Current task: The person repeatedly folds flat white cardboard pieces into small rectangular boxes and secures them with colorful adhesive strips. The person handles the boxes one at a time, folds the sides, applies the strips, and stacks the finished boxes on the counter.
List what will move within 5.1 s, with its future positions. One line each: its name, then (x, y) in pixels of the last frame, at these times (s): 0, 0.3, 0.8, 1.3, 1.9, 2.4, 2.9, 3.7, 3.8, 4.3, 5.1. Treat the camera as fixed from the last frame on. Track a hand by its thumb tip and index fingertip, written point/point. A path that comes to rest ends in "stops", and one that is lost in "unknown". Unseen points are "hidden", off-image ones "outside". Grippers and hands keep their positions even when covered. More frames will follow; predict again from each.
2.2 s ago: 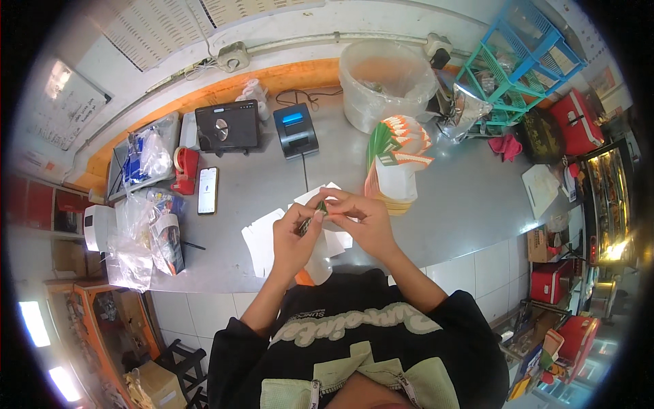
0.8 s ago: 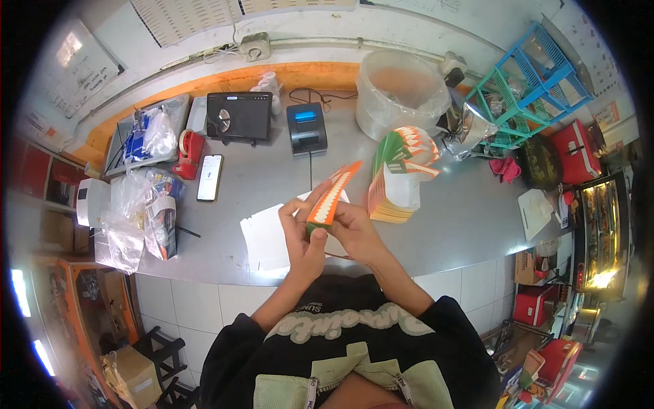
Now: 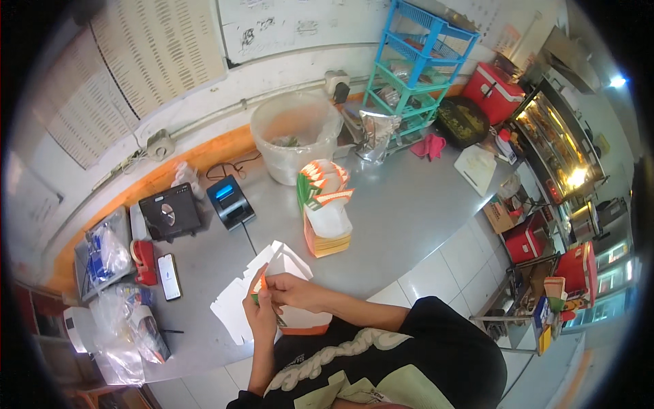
printed cardboard food box: (289, 305) (283, 293) (306, 289) (298, 288) (267, 283) (270, 277) (283, 287) (289, 292) (310, 304) (320, 324) (267, 295)
left hand: (259, 286)/(270, 276) (249, 286)/(260, 297) (267, 287)/(262, 273) (257, 268)/(246, 268) (263, 267)/(259, 262) (264, 275)/(259, 260) (258, 271)/(239, 251) (241, 295)/(255, 293) (253, 295)/(274, 288) (296, 307)/(296, 299) (297, 273)/(289, 266)
right hand: (264, 296)/(258, 298) (273, 276)/(272, 270) (275, 289)/(263, 262) (283, 263)/(284, 261) (268, 258)/(267, 256) (269, 264)/(270, 252) (282, 255)/(283, 251) (299, 274)/(291, 264) (307, 282)/(298, 274) (317, 299)/(305, 293) (306, 262)/(304, 259)

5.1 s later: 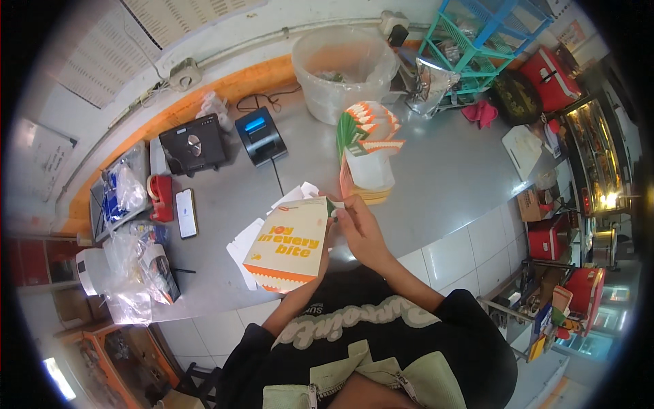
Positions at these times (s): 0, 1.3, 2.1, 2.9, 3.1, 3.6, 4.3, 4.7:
printed cardboard food box: (291, 243) (369, 233) (396, 178) (380, 157) (375, 158) (371, 152) (373, 165) (373, 165)
printed cardboard food box: (245, 245) (245, 245) (245, 245) (245, 245) (245, 245) (245, 245) (224, 252) (258, 247)
left hand: (327, 223)/(319, 213) (357, 218)/(357, 209) (363, 177)/(359, 152) (372, 181)/(367, 151) (362, 180)/(359, 150) (363, 187)/(361, 146) (324, 222)/(329, 212) (262, 266)/(242, 259)
right hand: (340, 213)/(338, 209) (379, 220)/(367, 207) (416, 167)/(407, 169) (395, 140)/(391, 140) (390, 155)/(394, 141) (391, 167)/(392, 127) (398, 201)/(395, 191) (323, 224)/(324, 202)

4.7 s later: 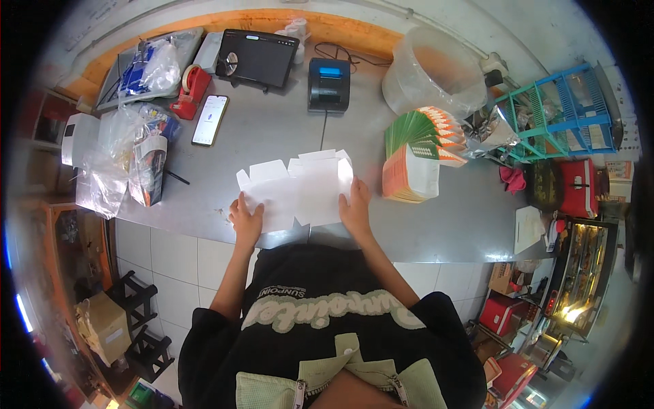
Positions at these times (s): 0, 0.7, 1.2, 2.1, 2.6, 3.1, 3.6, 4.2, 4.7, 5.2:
printed cardboard food box: (296, 191) (313, 216) (347, 186) (327, 187) (319, 184) (322, 180) (310, 174) (266, 144) (334, 228) (306, 221)
left hand: (259, 209)/(240, 193) (320, 194)/(323, 162) (350, 165)/(348, 165) (313, 154)/(312, 136) (311, 144)/(296, 132) (312, 154)/(312, 145) (322, 163)/(316, 146) (313, 178)/(325, 185) (299, 219)/(304, 210) (295, 192)/(295, 193)
right hand: (340, 197)/(351, 177) (357, 202)/(350, 199) (373, 177)/(372, 172) (342, 155)/(343, 131) (322, 157)/(324, 147) (351, 154)/(353, 157) (329, 171)/(330, 165) (335, 169)/(328, 166) (328, 212)/(328, 184) (323, 208)/(324, 201)

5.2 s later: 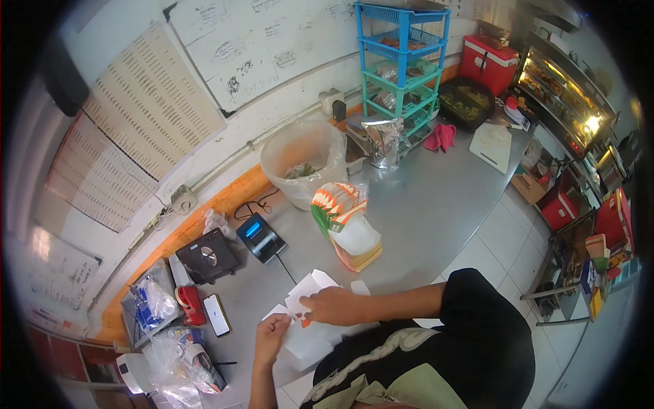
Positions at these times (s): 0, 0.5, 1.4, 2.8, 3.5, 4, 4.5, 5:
printed cardboard food box: (317, 332) (313, 329) (304, 327) (322, 322) (305, 331) (320, 337) (353, 305) (337, 315)
left hand: (291, 322)/(293, 322) (300, 314)/(300, 312) (289, 319)/(282, 315) (293, 303)/(294, 310) (300, 319)/(296, 319) (279, 325)/(268, 318) (315, 319)/(310, 313) (299, 300)/(293, 296)
right hand: (314, 318)/(313, 313) (306, 318)/(305, 311) (311, 309)/(296, 299) (300, 303)/(296, 299) (302, 317)/(295, 311) (324, 313)/(321, 308) (322, 318)/(304, 300) (310, 295)/(311, 290)

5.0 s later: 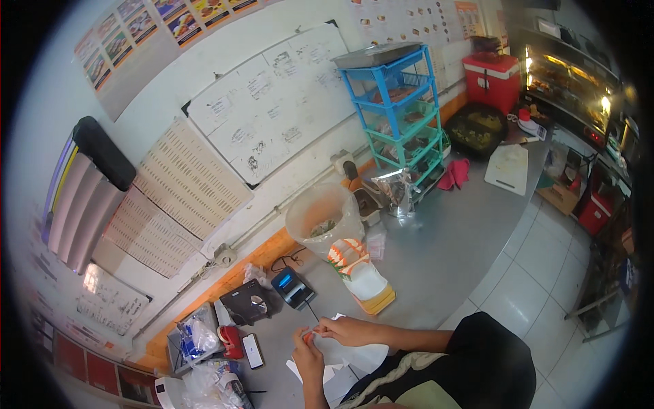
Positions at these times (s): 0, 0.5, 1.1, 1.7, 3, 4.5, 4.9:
printed cardboard food box: (345, 350) (338, 353) (324, 342) (326, 335) (321, 346) (318, 353) (313, 354)
left hand: (311, 336)/(306, 332) (306, 332)/(310, 329) (317, 327)/(315, 326) (317, 331)/(326, 322) (286, 340)/(278, 333) (327, 340)/(322, 336) (336, 339)/(332, 329)
right hand: (323, 333)/(325, 329) (329, 329)/(333, 326) (326, 325)/(321, 321) (325, 321)/(322, 316) (344, 341)/(342, 332) (343, 331)/(334, 317) (342, 337)/(340, 331)

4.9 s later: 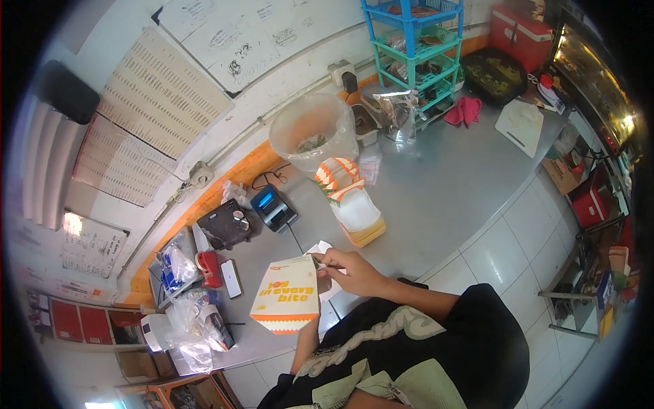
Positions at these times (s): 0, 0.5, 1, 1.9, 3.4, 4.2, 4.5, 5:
printed cardboard food box: (292, 291) (336, 248) (327, 256) (369, 205) (357, 206) stops
printed cardboard food box: (325, 281) (325, 281) (325, 281) (325, 281) (299, 288) (303, 289) (294, 294) (311, 288)
left hand: (318, 276)/(315, 264) (341, 286)/(341, 271) (311, 259)/(321, 262) (361, 225)/(338, 200) (300, 291)/(290, 284) (314, 298)/(304, 291) (308, 280)/(293, 270) (316, 268)/(310, 254)
right hand: (325, 275)/(323, 267) (345, 240)/(333, 226) (351, 264)/(341, 245) (379, 190)/(374, 189) (356, 270)/(344, 261) (339, 256)/(336, 242) (336, 259)/(323, 252) (331, 251)/(322, 250)

